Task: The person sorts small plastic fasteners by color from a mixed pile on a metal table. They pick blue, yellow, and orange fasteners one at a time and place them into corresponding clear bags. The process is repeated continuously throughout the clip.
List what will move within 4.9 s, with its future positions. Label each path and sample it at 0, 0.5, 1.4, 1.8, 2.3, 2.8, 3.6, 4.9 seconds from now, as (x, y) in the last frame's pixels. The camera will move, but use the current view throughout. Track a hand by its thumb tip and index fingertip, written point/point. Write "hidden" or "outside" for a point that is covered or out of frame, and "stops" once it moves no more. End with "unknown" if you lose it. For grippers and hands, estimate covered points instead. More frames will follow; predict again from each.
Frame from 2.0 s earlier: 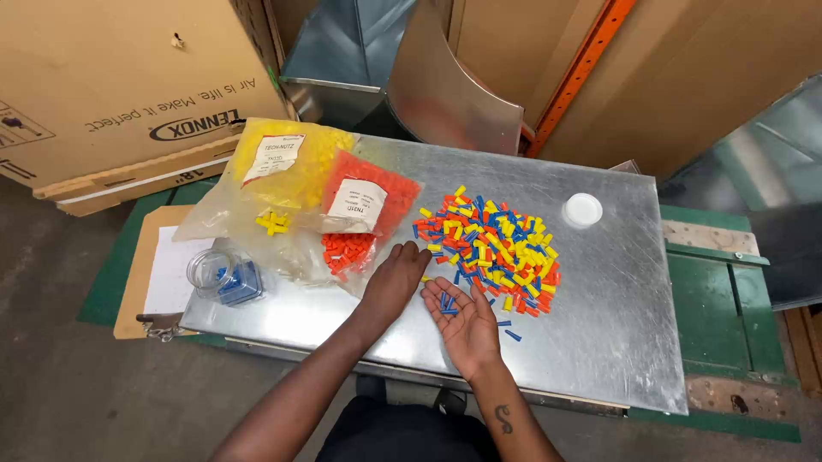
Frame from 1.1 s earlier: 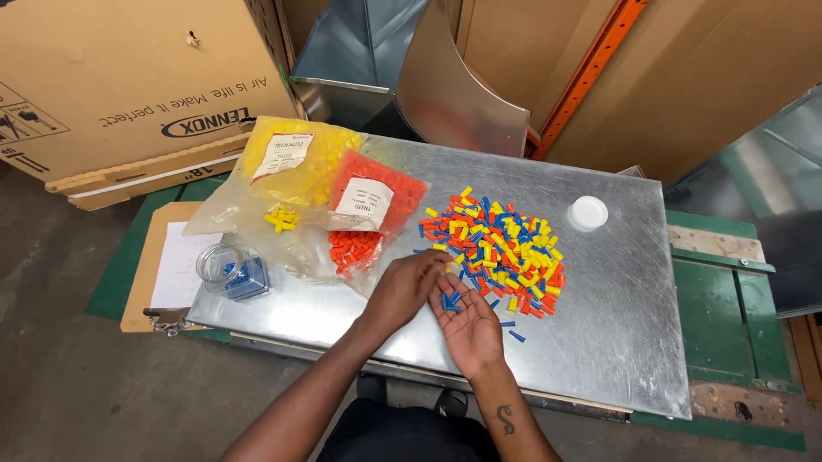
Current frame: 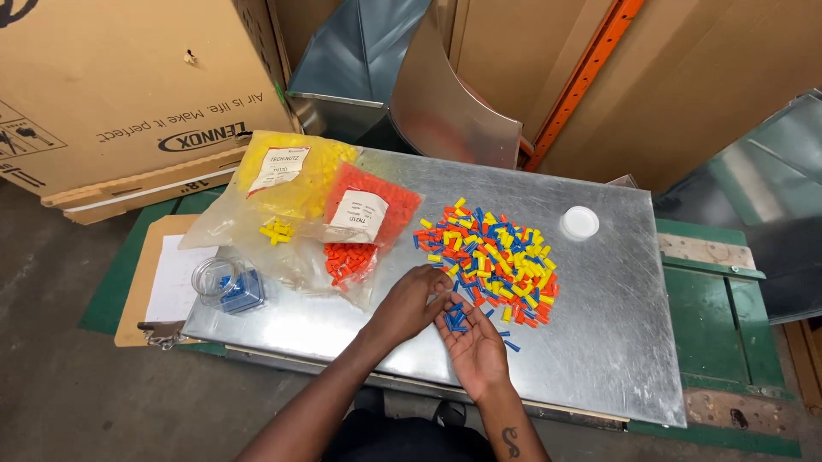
handful of blue fasteners: (456, 318) (455, 315) (356, 292) (229, 248) (190, 267) hidden hidden hidden
left hand: (443, 280)/(446, 286) (431, 267)/(438, 262) (314, 281)/(325, 273) (141, 260)/(161, 248) (131, 261)/(152, 242) (188, 261)/(202, 250) (438, 286)/(451, 267) (441, 280)/(443, 274)
right hand: (473, 307)/(456, 295) (467, 304)/(456, 297) (373, 269)/(355, 267) (242, 221)/(218, 231) (185, 221)/(171, 243) (270, 258)/(263, 260) (511, 346)/(512, 329) (482, 318)/(475, 306)

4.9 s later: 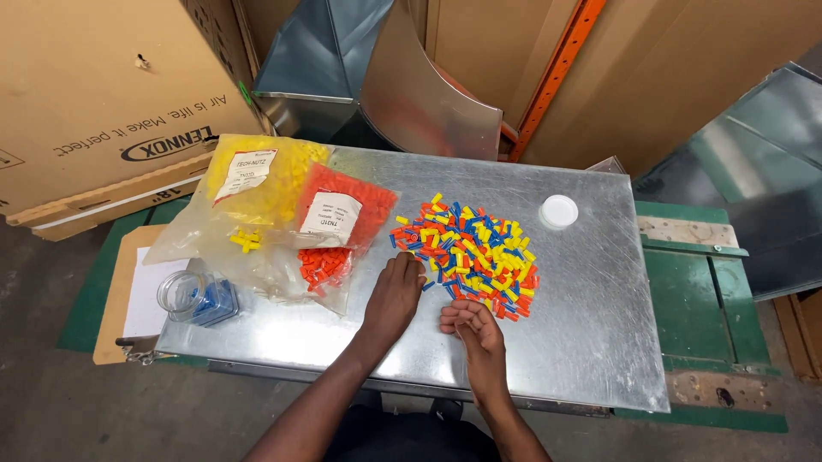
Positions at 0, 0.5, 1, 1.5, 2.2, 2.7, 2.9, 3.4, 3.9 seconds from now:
handful of yellow fasteners: hidden (456, 320) (455, 331) (480, 326) (439, 318) (289, 297) (247, 257) hidden hidden
left hand: (419, 279)/(420, 274) (442, 282)/(440, 266) (438, 273)/(437, 259) (460, 270)/(462, 246) (427, 314)/(431, 294) (238, 277)/(235, 257) (217, 275)/(210, 252) (250, 277)/(251, 262) (399, 279)/(405, 260)
right hand: (459, 317)/(452, 305) (479, 305)/(454, 291) (474, 314)/(455, 305) (494, 314)/(476, 301) (454, 303)/(436, 295) (299, 268)/(277, 278) (266, 226)/(240, 243) (292, 279)/(279, 269) (464, 344)/(463, 332)

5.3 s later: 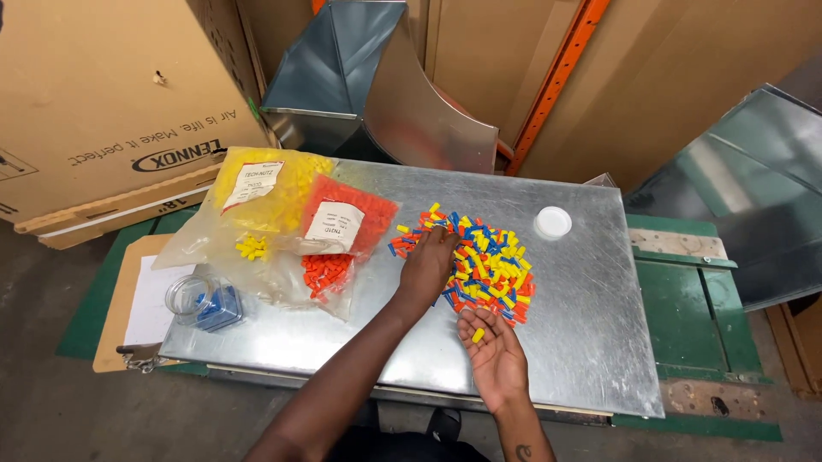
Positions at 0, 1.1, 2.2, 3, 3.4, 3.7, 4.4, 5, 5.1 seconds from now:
handful of yellow fasteners: (478, 335) (501, 331) (520, 335) (343, 321) (259, 273) (234, 250) hidden hidden hidden
left hand: (446, 253)/(458, 235) (488, 281)/(496, 268) (520, 311)/(528, 292) (267, 285)/(270, 273) (211, 272)/(214, 254) (214, 263)/(217, 245) (347, 278)/(353, 271) (428, 297)/(437, 283) (426, 298)/(437, 284)
right hand: (499, 316)/(478, 310) (512, 317)/(498, 305) (546, 322)/(520, 307) (350, 297)/(331, 297) (272, 242)/(251, 255) (276, 212)/(249, 236) (390, 314)/(379, 313) (477, 346)/(471, 341) (471, 348)/(464, 342)

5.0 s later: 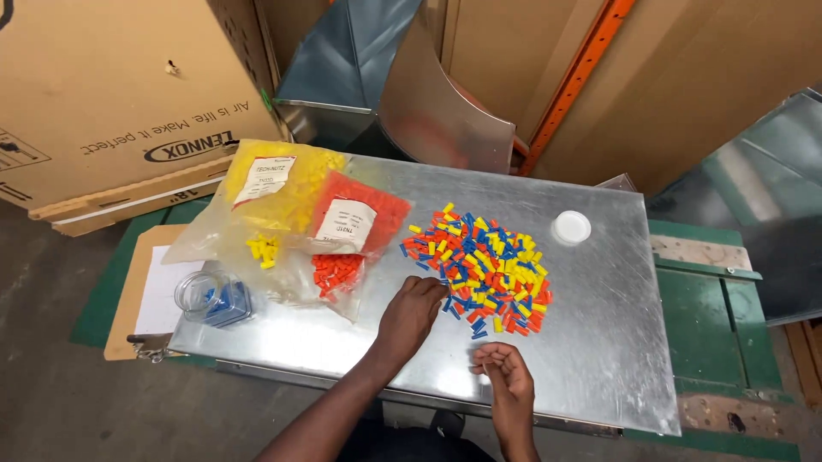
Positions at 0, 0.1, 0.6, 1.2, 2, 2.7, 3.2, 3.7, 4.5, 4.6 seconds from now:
handful of orange fasteners: hidden hidden hidden (434, 305) (575, 380) (572, 375) (568, 370) (582, 376) (452, 342) (416, 331)
left hand: (440, 302)/(449, 288) (438, 302)/(449, 289) (420, 302)/(437, 289) (438, 314)/(448, 307) (530, 330)/(543, 325) (530, 335)/(543, 334) (568, 353)/(582, 338) (548, 332)/(559, 330) (411, 317)/(420, 313) (363, 307)/(369, 301)
right hand: (489, 355)/(482, 350) (483, 356)/(475, 350) (469, 349)/(455, 344) (473, 339)/(456, 325) (587, 371)/(573, 358) (582, 364)/(562, 350) (587, 365)/(572, 354) (605, 374)/(578, 357) (470, 326)/(445, 320) (433, 313)/(407, 313)

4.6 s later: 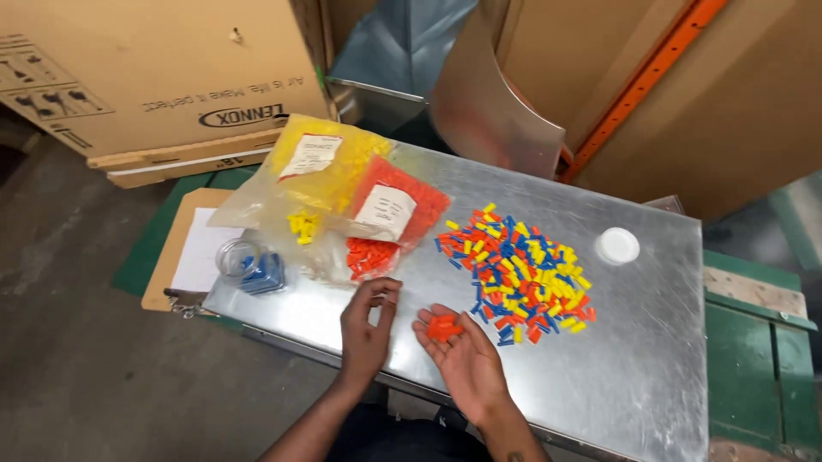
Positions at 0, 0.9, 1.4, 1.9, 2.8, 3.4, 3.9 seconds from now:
handful of blue fasteners: hidden hidden hidden (491, 344) (466, 325) (474, 325) (482, 326)
left hand: (394, 295)/(401, 290) (446, 321)/(456, 310) (480, 317)/(488, 297) (466, 317)/(471, 306) (447, 312)/(462, 298) (434, 305)/(449, 294) (434, 308)/(449, 298)
right hand: (464, 312)/(436, 308) (492, 341)/(492, 324) (494, 351)/(504, 324) (489, 352)/(492, 331) (468, 336)/(465, 323) (489, 360)/(467, 326) (481, 331)/(481, 306)

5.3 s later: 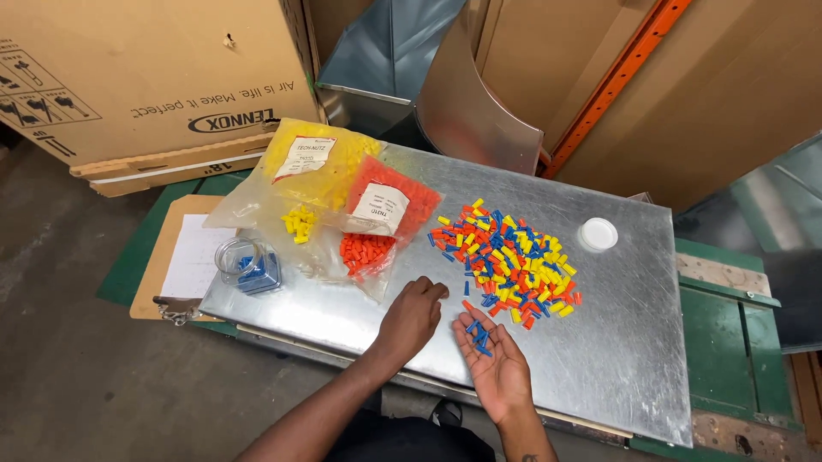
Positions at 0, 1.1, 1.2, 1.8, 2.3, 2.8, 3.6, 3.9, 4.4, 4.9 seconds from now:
handful of blue fasteners: (479, 338) (343, 288) (312, 270) (224, 228) hidden hidden hidden hidden hidden hidden
handful of yellow fasteners: hidden hidden hidden hidden hidden hidden (512, 318) (535, 321) (534, 333) (552, 343)
left hand: (434, 307)/(444, 296) (278, 288)/(290, 281) (230, 281)/(242, 271) (178, 250)/(189, 233) (196, 256)/(199, 241) (445, 306)/(453, 293) (509, 302)/(511, 286) (508, 300)/(517, 287) (498, 303)/(513, 289) (545, 294)/(554, 283)
right hand: (500, 325)/(475, 313) (361, 261)/(337, 266) (331, 241)/(304, 249) (231, 194)/(207, 214) (242, 236)/(233, 232) (472, 319)/(471, 314) (511, 328)/(520, 314) (532, 328)/(539, 320) (537, 336)/(529, 316) (569, 336)/(546, 321)

